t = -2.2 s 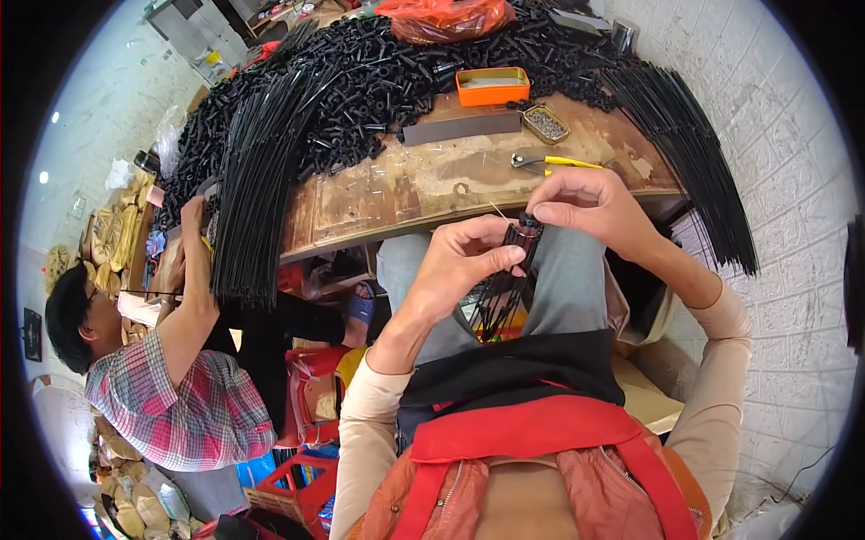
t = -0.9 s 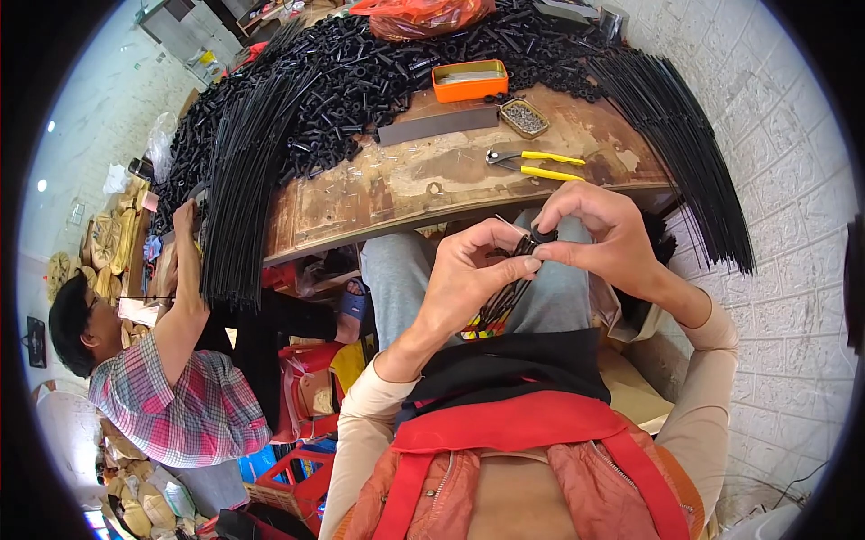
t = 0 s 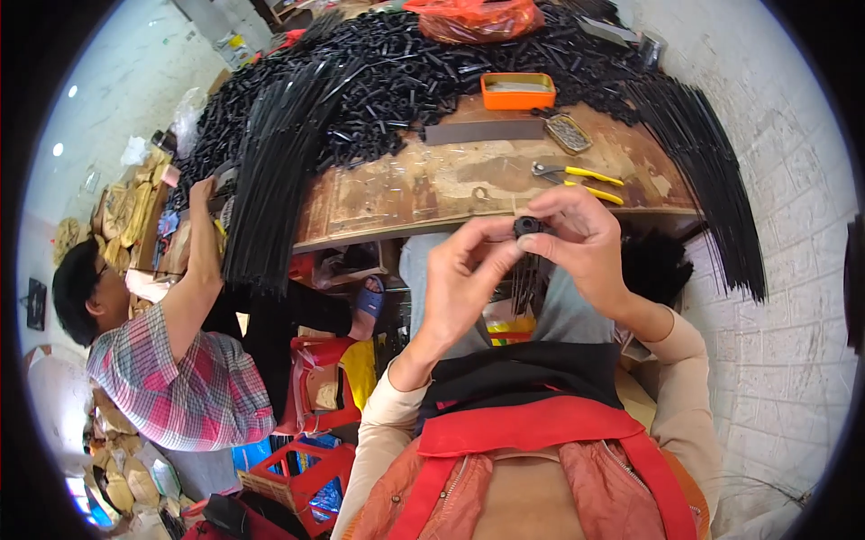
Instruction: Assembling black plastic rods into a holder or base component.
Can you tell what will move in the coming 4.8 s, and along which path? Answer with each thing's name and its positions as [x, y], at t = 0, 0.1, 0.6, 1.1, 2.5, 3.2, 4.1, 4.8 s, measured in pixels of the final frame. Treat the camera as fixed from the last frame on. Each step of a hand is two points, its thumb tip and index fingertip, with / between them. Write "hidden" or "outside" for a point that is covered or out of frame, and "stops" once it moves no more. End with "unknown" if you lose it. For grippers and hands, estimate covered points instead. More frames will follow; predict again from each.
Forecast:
black rod assembly with cylindrical hub: [527, 251] [520, 250] [465, 238] [455, 249] [462, 227] [475, 284] [482, 301] [499, 284]
yellow-handled cutting pliers: [576, 178] [576, 178] [576, 178] [576, 178] [567, 174] [526, 275] [535, 298] [565, 320]
left hand: [519, 250]/[515, 224] [520, 253]/[513, 224] [469, 227]/[453, 196] [438, 215]/[434, 185] [485, 229]/[480, 226] [500, 291]/[504, 250] [510, 314]/[515, 273] [519, 301]/[529, 265]
right hand: [526, 250]/[535, 209] [515, 249]/[524, 208] [473, 264]/[473, 254] [463, 267]/[467, 262] [574, 201]/[578, 173] [540, 282]/[512, 245] [563, 312]/[547, 283] [578, 363]/[565, 329]

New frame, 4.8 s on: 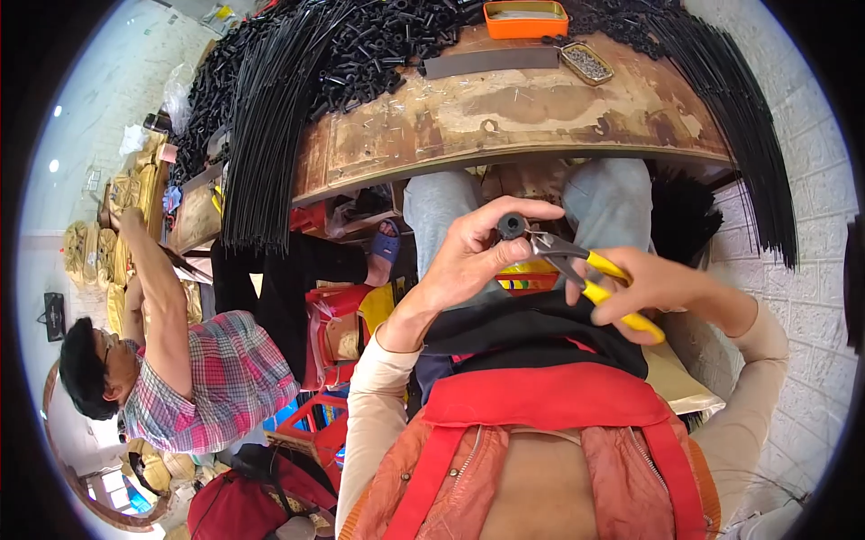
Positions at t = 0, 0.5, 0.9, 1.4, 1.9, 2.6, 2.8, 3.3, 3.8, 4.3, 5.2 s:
black rod assembly with cylindrical hub: [512, 229] [504, 221] [498, 223] [481, 221] [495, 220] [468, 184] [481, 177] [489, 196] [486, 217] [494, 206] [521, 220]
yellow-handled cutting pliers: [589, 275] [586, 258] [574, 272] [555, 246] [567, 253] [589, 82] [581, 69] [577, 71] [575, 68] [601, 87] [601, 209]
left hand: [535, 249]/[547, 207] [527, 232]/[546, 198] [509, 230]/[529, 190] [494, 232]/[518, 204] [509, 234]/[507, 217] [473, 172]/[491, 151] [487, 164]/[504, 153] [502, 186]/[516, 170] [500, 208]/[516, 189] [490, 181]/[515, 151] [520, 196]/[552, 175]
right hand: [602, 322]/[589, 281] [601, 291]/[589, 252] [578, 308]/[572, 288] [554, 261]/[552, 248] [569, 258]/[581, 280] [611, 97]/[600, 82] [605, 75]/[598, 67] [600, 78]/[601, 76] [598, 73]/[595, 69] [568, 114]/[569, 117] [561, 209]/[562, 197]

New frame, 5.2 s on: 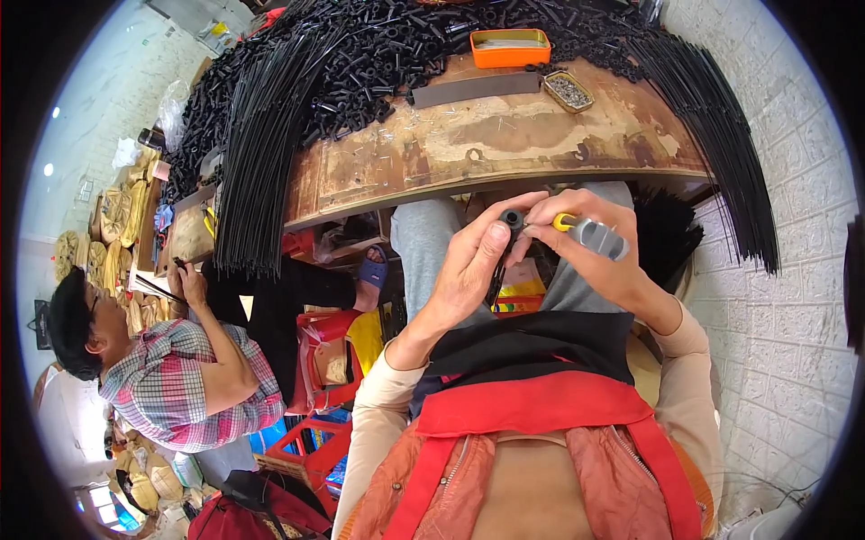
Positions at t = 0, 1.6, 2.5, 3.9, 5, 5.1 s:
black rod assembly with cylindrical hub: [506, 244] [493, 238] [182, 239] hidden hidden hidden
yellow-handled cutting pliers: [581, 231] [572, 263] [650, 126] [655, 137] stops
bundle of thin black rods: hidden hidden hidden [683, 30] [485, 84] [481, 118]
left hand: [505, 222]/[534, 200] [487, 222]/[516, 230] [62, 169]/[72, 139] [412, 265]/[411, 239] [494, 188]/[511, 165] [475, 173]/[521, 166]
right hand: [544, 233]/[544, 221] [567, 278]/[578, 295] [644, 134]/[653, 120] [695, 43]/[700, 53] outside outside

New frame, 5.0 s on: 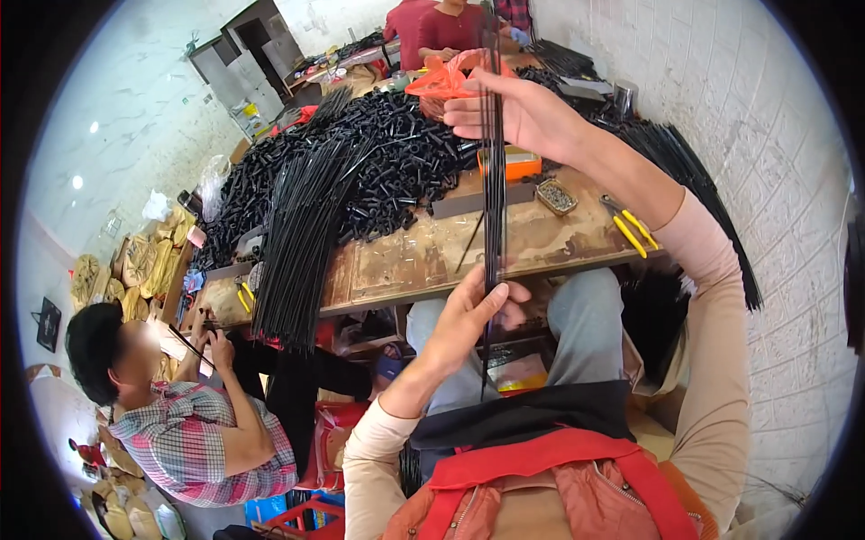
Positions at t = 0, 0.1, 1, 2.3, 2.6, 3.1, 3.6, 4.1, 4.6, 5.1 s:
bundle of thin black rods: [493, 202] [491, 229] [496, 234] [482, 235] [479, 228] [475, 256] [493, 238] [487, 255] [486, 230] [483, 212]
single thin black rod: hidden hidden hidden [623, 106] [501, 180] hidden hidden hidden hidden hidden
left hand: [501, 280]/[513, 263] [487, 268]/[520, 263] [496, 247]/[519, 240] [489, 249]/[509, 238] [488, 237]/[505, 233] [464, 256]/[502, 258] [452, 227]/[498, 228] [452, 245]/[460, 237] [474, 236]/[480, 218] [481, 251]/[486, 230]
right hand: [484, 67]/[453, 85] [472, 102]/[443, 122] [607, 147]/[613, 153] [634, 128]/[630, 106] [503, 203]/[498, 204] [479, 197]/[446, 197] [491, 282]/[478, 267] [481, 284]/[477, 279] [487, 285]/[481, 274] [526, 198]/[525, 190]

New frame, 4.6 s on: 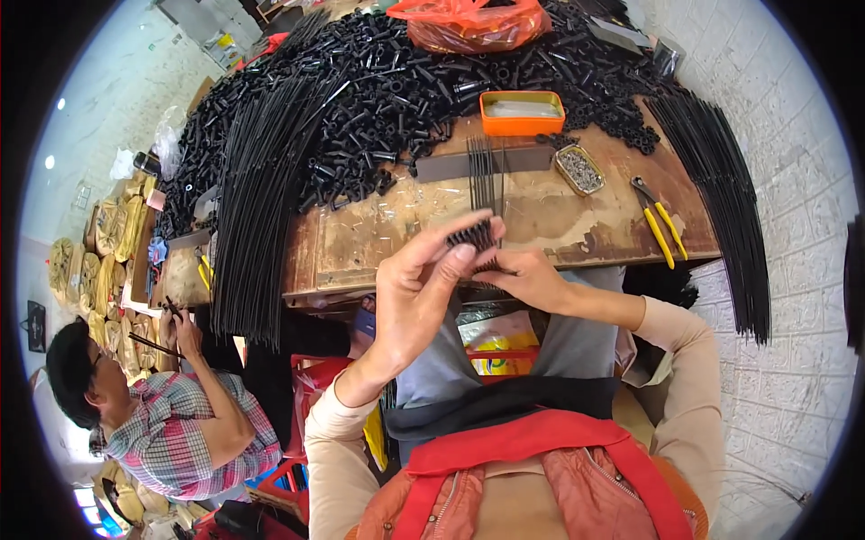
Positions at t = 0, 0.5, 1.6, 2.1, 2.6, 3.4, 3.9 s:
bundle of thin black rods: [484, 223] [484, 216] [471, 238] [468, 251] [466, 253] [466, 255] [472, 261]
thin metal wire: hidden hidden [496, 195] [484, 215] [486, 212] [484, 216] [498, 232]
left hand: [468, 253]/[479, 223] [477, 277]/[486, 247] [477, 231]/[484, 203] [473, 230]/[482, 205] [467, 230]/[477, 207] [466, 230]/[474, 205] [472, 243]/[482, 214]
right hand: [479, 282]/[473, 266] [535, 165]/[535, 153] [555, 220]/[515, 191] [562, 250]/[501, 210] [570, 238]/[514, 199] [554, 246]/[498, 206] [553, 236]/[528, 216]

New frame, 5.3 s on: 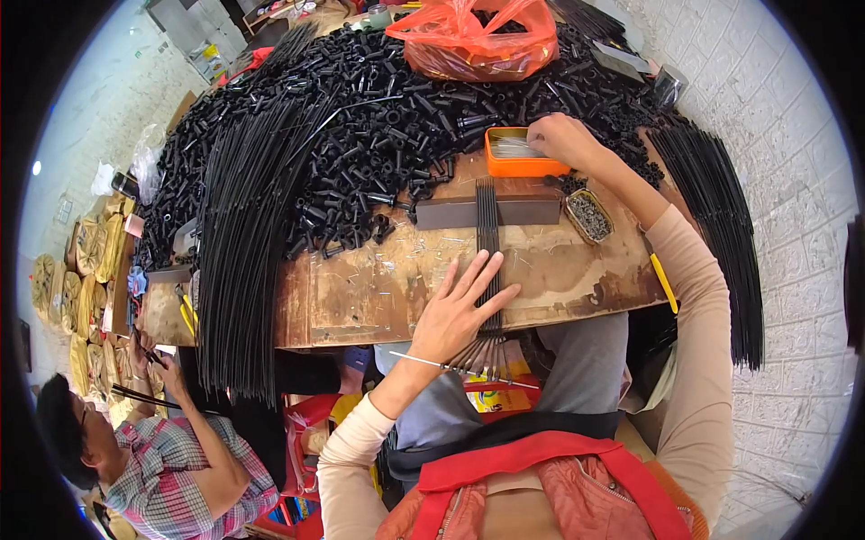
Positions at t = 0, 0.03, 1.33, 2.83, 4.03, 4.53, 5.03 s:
bundle of thin black rods: [489, 277] [488, 277] [489, 277] [485, 277] [488, 271] [487, 328] [487, 332]
thin metal wire: [462, 370] [461, 371] [459, 368] [459, 367] [472, 353] [467, 471] [454, 479]
left hand: [500, 327]/[513, 284] [499, 326]/[513, 285] [498, 324]/[513, 283] [499, 328]/[513, 284] [504, 334]/[520, 283] [467, 329]/[516, 297] [468, 329]/[515, 297]
right hand: [537, 143]/[534, 143] [537, 142]/[535, 142] [523, 194]/[507, 184] [516, 197]/[500, 184] [530, 145]/[527, 144] [513, 190]/[502, 184] [523, 199]/[504, 191]

